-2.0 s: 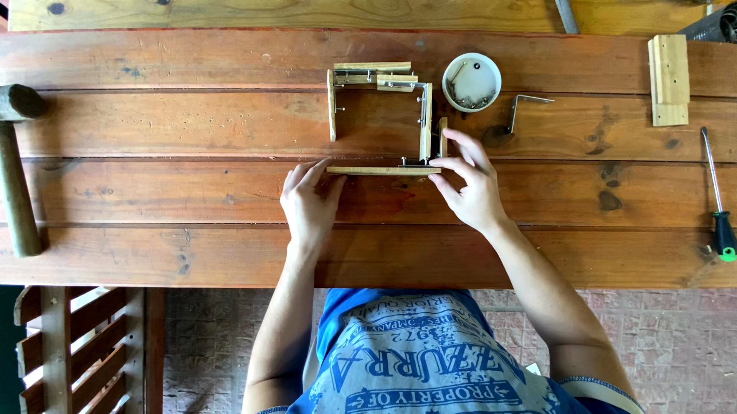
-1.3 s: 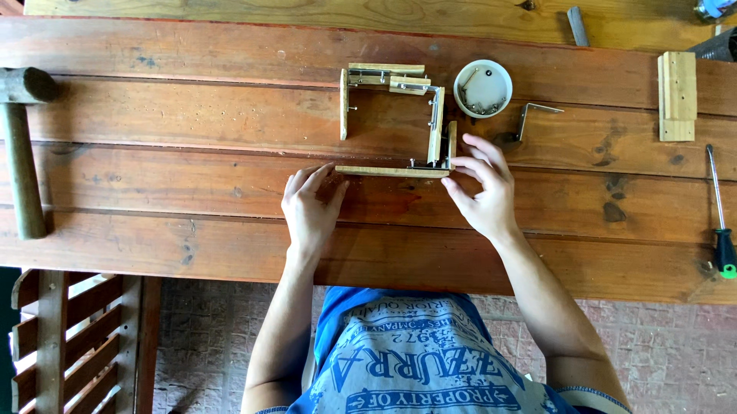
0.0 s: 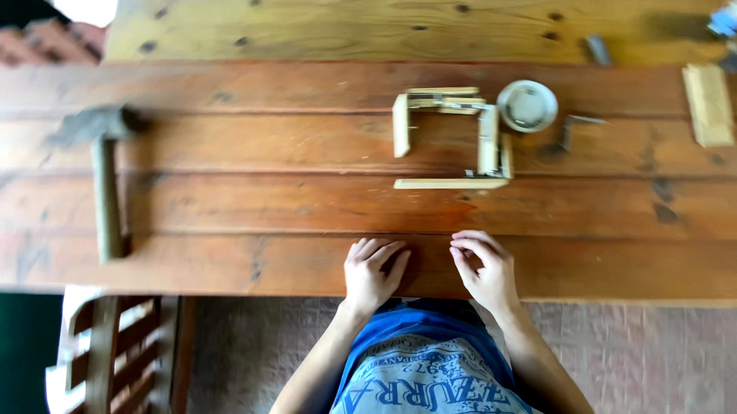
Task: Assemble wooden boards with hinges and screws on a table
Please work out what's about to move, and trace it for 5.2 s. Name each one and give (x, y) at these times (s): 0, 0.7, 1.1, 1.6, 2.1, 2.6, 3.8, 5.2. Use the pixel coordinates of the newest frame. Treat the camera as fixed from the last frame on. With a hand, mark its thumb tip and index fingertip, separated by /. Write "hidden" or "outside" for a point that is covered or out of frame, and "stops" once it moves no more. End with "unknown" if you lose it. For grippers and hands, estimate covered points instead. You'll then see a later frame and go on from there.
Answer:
metal L-shaped bracket: (572, 120) (572, 120) (572, 120) (572, 120) (572, 120) (613, 148) (642, 172) (639, 168)
left hand: (406, 251)/(404, 245) (529, 252)/(529, 244) (559, 245)/(558, 236) (579, 222)/(574, 204) (621, 179)/(599, 166) (664, 206)/(644, 192) (692, 234)/(668, 210) (685, 188)/(688, 174)
right hand: (452, 245)/(451, 246) (594, 255)/(593, 255) (621, 246)/(620, 247) (628, 220)/(627, 213) (610, 160)/(602, 136) (640, 206)/(630, 187) (662, 234)/(657, 208) outside

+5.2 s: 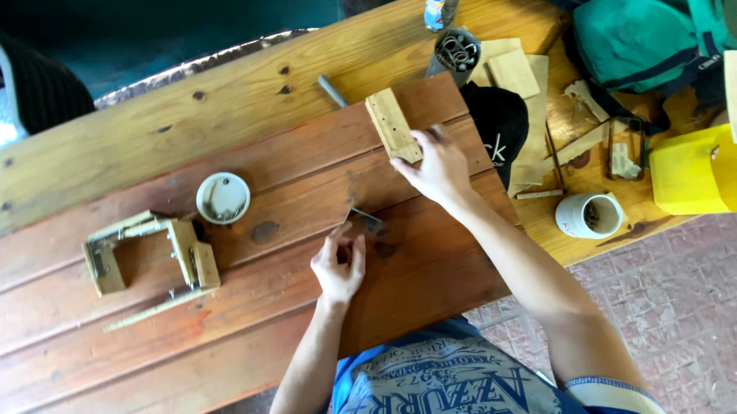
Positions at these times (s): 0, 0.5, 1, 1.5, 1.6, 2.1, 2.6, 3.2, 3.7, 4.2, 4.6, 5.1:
metal L-shaped bracket: (354, 212) (354, 212) (354, 212) (354, 212) (354, 212) (354, 212) (354, 212) (354, 212) (354, 212) (354, 212) (354, 212) (342, 223)
short wooden board with holes: (394, 122) (391, 120) (359, 243) (362, 259) (362, 259) (363, 260) (362, 261) (364, 271) (364, 276) (370, 268) (359, 267) (358, 268)
left hand: (357, 237)/(351, 226) (363, 234)/(364, 229) (316, 249)/(328, 250) (336, 278)/(327, 271) (334, 277)/(325, 269) (331, 282)/(321, 263) (341, 287)/(325, 264) (351, 298)/(328, 269) (371, 303)/(350, 270) (363, 306)/(343, 269) (344, 292)/(334, 263) (335, 283)/(319, 264)
right hand: (395, 160)/(411, 136) (391, 148)/(411, 117) (389, 264)/(383, 212) (389, 266)/(373, 241) (389, 267)/(372, 244) (388, 270)/(373, 254) (387, 273)/(371, 255) (394, 302)/(385, 281) (381, 322)/(372, 314) (401, 270)/(388, 255) (389, 272)/(380, 264) (346, 215)/(340, 216)

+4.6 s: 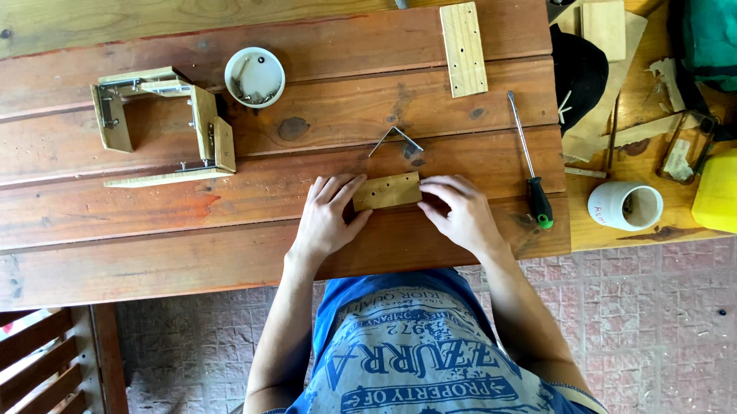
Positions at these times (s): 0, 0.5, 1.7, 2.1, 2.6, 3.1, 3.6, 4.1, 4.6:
metal L-shaped bracket: (395, 130) (381, 139) (408, 177) stops
short wooden board with holes: (387, 191) (387, 189) (396, 191) (395, 192) (395, 192) (388, 191) (380, 186) (366, 184) (362, 183)
left hand: (368, 211)/(366, 176) (365, 196)/(353, 171) (382, 191)/(380, 177) (381, 186)/(379, 176) (378, 184)/(379, 179) (359, 185)/(360, 183) (351, 179)/(350, 180) (333, 170)/(333, 175) (332, 168)/(333, 168)
right hand: (423, 201)/(417, 189) (392, 129)/(386, 128) (415, 179)/(416, 166) (415, 181)/(416, 169) (417, 182)/(416, 169) (428, 183)/(430, 155) (396, 132)/(394, 121) (278, 95)/(271, 89) (272, 95)/(272, 96)

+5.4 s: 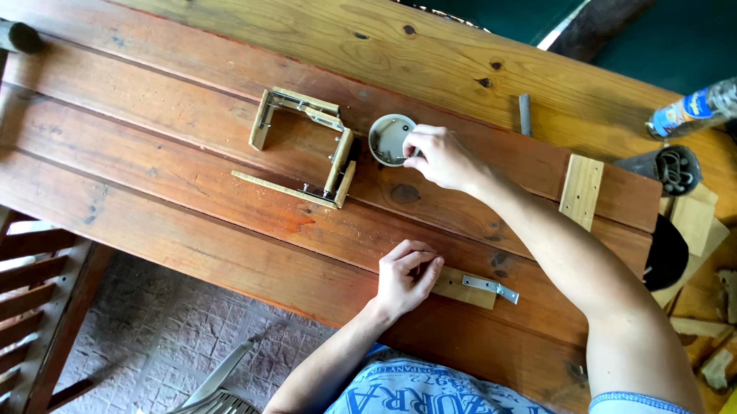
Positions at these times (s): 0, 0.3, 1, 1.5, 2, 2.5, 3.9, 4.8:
metal L-shaped bracket: (491, 286) (491, 286) (497, 294) (497, 294) (498, 291) (498, 291) (527, 314) (504, 298)
short wooden board with holes: (464, 287) (473, 292) (482, 300) (481, 300) (483, 299) (483, 300) (513, 320) (495, 308)
screwdriver with black and green handle: (610, 347) (610, 347) (610, 347) (610, 347) (610, 347) (610, 347) (609, 341) (565, 339)
small metal screw: (409, 159) (467, 209) (505, 295) (499, 293) (498, 290) (500, 292) hidden (502, 301)
left hand: (439, 259)/(439, 261) (452, 273)/(447, 271) (477, 290)/(478, 288) (475, 288)/(479, 287) (473, 288)/(479, 287) (474, 288)/(480, 287) (568, 399)/(585, 388) (486, 288)/(484, 281)
right hand: (404, 162)/(410, 158) (466, 212)/(465, 210) (505, 293)/(520, 273) (495, 292)/(511, 269) (494, 292)/(503, 278) (491, 295)/(507, 275) (604, 353)/(622, 348) (562, 348)/(573, 339)

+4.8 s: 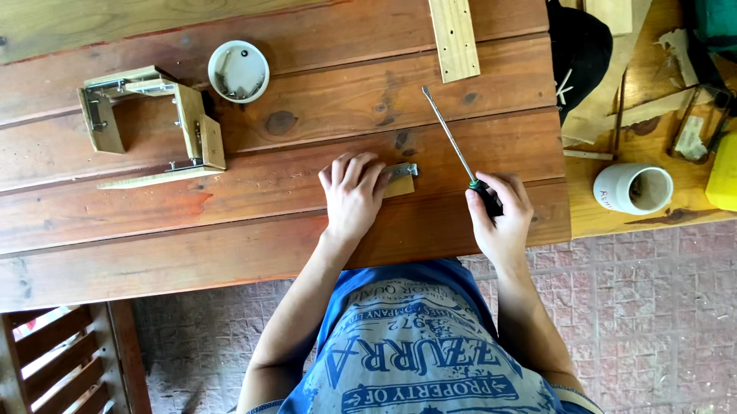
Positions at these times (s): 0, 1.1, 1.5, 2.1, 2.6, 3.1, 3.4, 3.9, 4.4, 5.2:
metal L-shaped bracket: (400, 170) (397, 176) (400, 185) (391, 153) (389, 143) (391, 145) (385, 141) stops
short wooden board with holes: (391, 184) (388, 189) (386, 192) (375, 166) (369, 155) stops
screwdriver with black and green handle: (473, 179) (471, 238) (475, 244) (456, 228) (449, 222) (453, 223) (446, 218) (454, 213) (444, 201) (452, 209)
small metal screw: (402, 171) (402, 171) (401, 184) (384, 160) (380, 151) stops
left hand: (387, 171)/(382, 165) (389, 198)/(376, 173) (392, 200)/(378, 179) (368, 159)/(363, 156) (364, 156)/(359, 149) (366, 163)/(362, 155) stops
right hand: (471, 189)/(477, 175) (475, 246)/(468, 236) (479, 252)/(473, 244) (458, 236)/(454, 227) (451, 229)/(448, 219) (456, 230)/(451, 220) (447, 231)/(448, 219) (456, 223)/(455, 213) (460, 221)/(445, 209) (465, 216)/(447, 203)

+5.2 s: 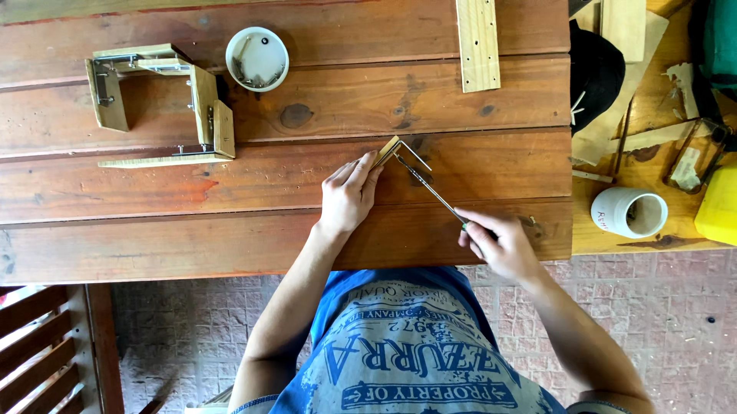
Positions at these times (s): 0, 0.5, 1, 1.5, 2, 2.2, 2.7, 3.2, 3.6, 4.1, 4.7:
metal L-shaped bracket: (404, 145) (404, 142) (404, 144) (404, 143) (438, 172) (441, 170) (439, 168) stops
short wooden board with holes: (383, 153) (384, 151) (384, 153) (385, 151) (423, 184) (427, 182) (426, 183) (411, 182) stops
screwdriver with black and green handle: (462, 220) (453, 209) (456, 211) (465, 221) (519, 205) (515, 190) (518, 184) (539, 177) (543, 189) stops
left hand: (378, 168)/(377, 154) (378, 166)/(377, 151) (380, 168)/(381, 152) (378, 166)/(378, 151) (415, 174)/(420, 165) (419, 172)/(427, 163) (417, 175)/(423, 166) (375, 180)/(377, 171) (309, 169)/(307, 162) (301, 163)/(298, 154) (306, 162)/(301, 153)
right hand: (473, 227)/(456, 213) (461, 227)/(450, 213) (462, 230)/(451, 214) (475, 234)/(462, 219) (522, 209)/(528, 197) (523, 192)/(533, 183) (510, 190)/(530, 174) (511, 168)/(533, 139) (425, 112)/(422, 95) (270, 78)/(263, 78) (265, 61)/(275, 67)

